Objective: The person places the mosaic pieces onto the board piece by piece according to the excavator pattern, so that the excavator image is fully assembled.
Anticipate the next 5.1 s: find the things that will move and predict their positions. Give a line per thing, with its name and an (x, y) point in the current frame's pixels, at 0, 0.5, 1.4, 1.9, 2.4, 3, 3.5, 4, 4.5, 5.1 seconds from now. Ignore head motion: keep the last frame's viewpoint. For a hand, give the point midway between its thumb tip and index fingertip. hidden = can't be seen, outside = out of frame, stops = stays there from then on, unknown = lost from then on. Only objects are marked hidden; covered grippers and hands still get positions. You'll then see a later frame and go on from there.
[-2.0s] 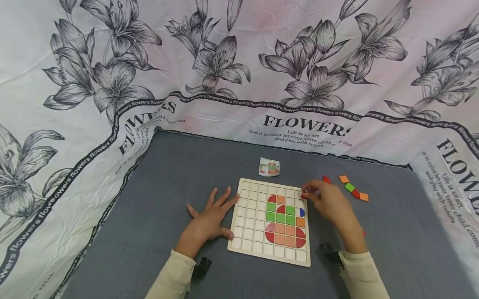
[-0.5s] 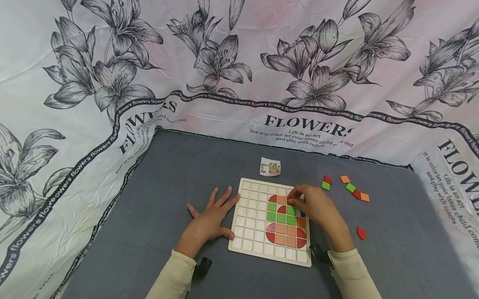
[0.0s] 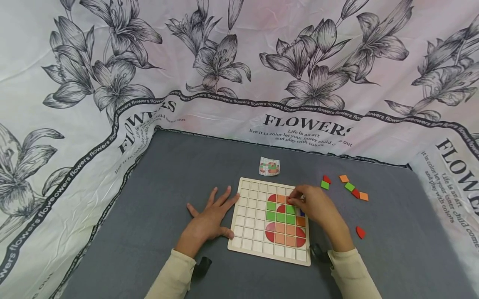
orange square tile: (344, 179) (344, 179) (344, 179) (344, 179) (340, 180) (319, 180) (281, 190) (265, 201) (262, 204) (261, 204)
right hand: (292, 201) (307, 190) (348, 179) (349, 180) (344, 179) (324, 181) (285, 192) (268, 203) (264, 205) (265, 206)

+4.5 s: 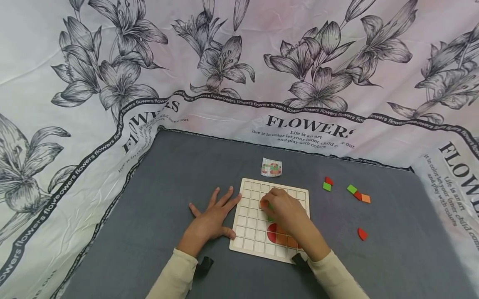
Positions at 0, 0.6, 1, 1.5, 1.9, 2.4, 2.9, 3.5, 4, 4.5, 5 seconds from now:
green square tile: (327, 187) (327, 187) (327, 187) (327, 187) (327, 186) (327, 185) (323, 185) (306, 184) (275, 190) (255, 202) (255, 203)
right hand: (266, 206) (267, 207) (269, 205) (293, 190) (316, 185) (332, 188) (327, 187) (311, 185) (279, 191) (260, 203) (258, 205)

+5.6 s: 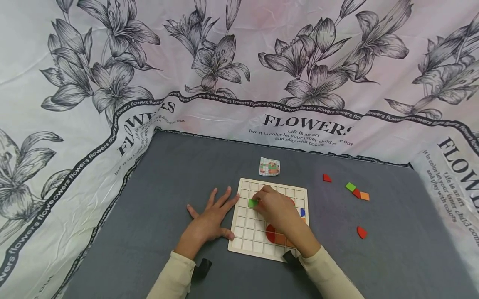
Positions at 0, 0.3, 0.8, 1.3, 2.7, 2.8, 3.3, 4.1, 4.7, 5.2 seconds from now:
red quarter-circle tile: (327, 178) (327, 178) (327, 178) (327, 178) (319, 184) (319, 184) (292, 187) (245, 200) stops
right hand: (257, 204) (267, 195) (305, 178) (327, 177) (323, 186) (322, 186) (296, 189) (251, 201) (247, 201) (247, 202)

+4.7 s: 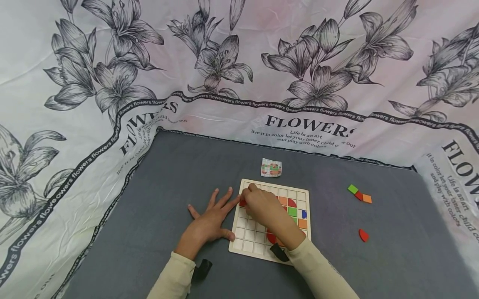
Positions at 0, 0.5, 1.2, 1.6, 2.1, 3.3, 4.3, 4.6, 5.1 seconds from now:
green square tile: (353, 189) (353, 189) (353, 189) (353, 189) (353, 189) (342, 187) (305, 187) (276, 192) (247, 208)
right hand: (249, 202) (249, 203) (272, 185) (314, 179) (352, 186) (347, 190) (310, 189) (283, 194) (256, 207)

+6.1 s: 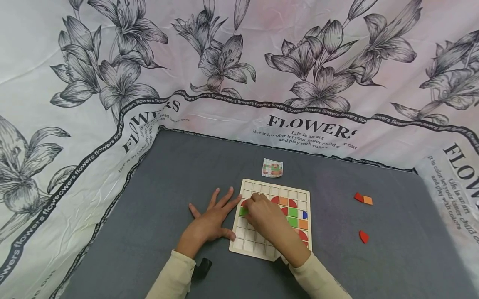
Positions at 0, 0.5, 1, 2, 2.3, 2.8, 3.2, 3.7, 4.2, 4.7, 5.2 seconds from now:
orange square tile: (368, 200) (368, 200) (368, 200) (368, 200) (368, 200) (368, 200) (368, 200) (366, 200) (350, 194) (291, 198) (250, 217)
right hand: (250, 211) (246, 209) (246, 208) (310, 186) (336, 183) (368, 192) (371, 201) (369, 201) (353, 194) (296, 199) (256, 219)

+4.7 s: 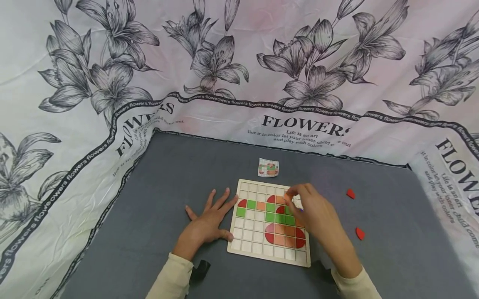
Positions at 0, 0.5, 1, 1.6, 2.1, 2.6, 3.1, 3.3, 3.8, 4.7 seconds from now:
orange square tile: (287, 198) (246, 217) (239, 222) stops
red quarter-circle tile: (360, 233) (360, 233) (360, 233) (360, 233) (360, 233) (360, 233) (360, 233) (359, 231) (358, 236) (289, 221)
right hand: (292, 198) (252, 219) (245, 222) (244, 222) (247, 216) (288, 201) (346, 221) (359, 229) (359, 239) (293, 224)

